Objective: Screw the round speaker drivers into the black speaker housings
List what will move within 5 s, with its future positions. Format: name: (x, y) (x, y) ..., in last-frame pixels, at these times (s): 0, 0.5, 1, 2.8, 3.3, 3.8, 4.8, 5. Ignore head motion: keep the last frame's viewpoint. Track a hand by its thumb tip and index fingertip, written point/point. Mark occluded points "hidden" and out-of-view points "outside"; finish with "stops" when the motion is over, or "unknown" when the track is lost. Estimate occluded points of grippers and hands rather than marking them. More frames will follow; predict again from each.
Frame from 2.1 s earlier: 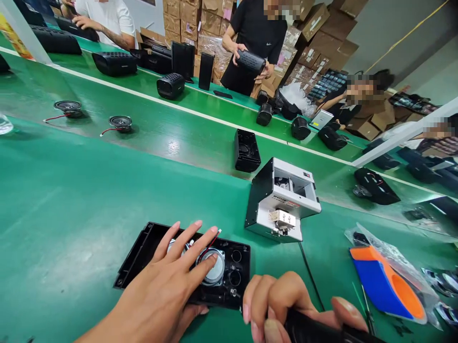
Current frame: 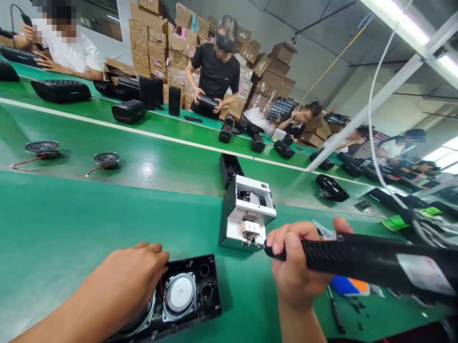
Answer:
black speaker housing with two round drivers: (160, 300) (184, 295) (191, 298) hidden (190, 296) (191, 300) stops
black electric screwdriver: (369, 261) (323, 219) (287, 282) (361, 248) (320, 227) (287, 285) (277, 276) (278, 278)
left hand: (157, 258)/(156, 280) (155, 289)/(174, 248) (172, 317)/(181, 259) unknown
right hand: (291, 231)/(339, 220) (262, 220)/(289, 205) (238, 278)/(279, 249) (280, 222)/(333, 209) (264, 225)/(292, 206) (228, 285)/(258, 251) (215, 279)/(237, 252) (212, 281)/(233, 256)

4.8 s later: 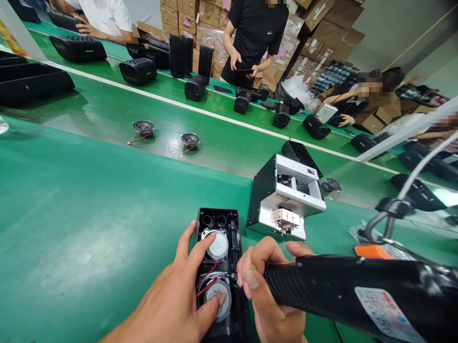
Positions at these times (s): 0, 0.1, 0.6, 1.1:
black speaker housing with two round drivers: (218, 272) (218, 271) (215, 268) (218, 259)
black electric screwdriver: (347, 291) (347, 293) (305, 264) outside
left hand: (208, 288)/(212, 235) (208, 288)/(213, 236) (204, 275)/(210, 236) (207, 259)/(209, 229)
right hand: (252, 266)/(284, 245) (249, 268)/(278, 248) (243, 261)/(262, 236) (346, 215)/(437, 210)

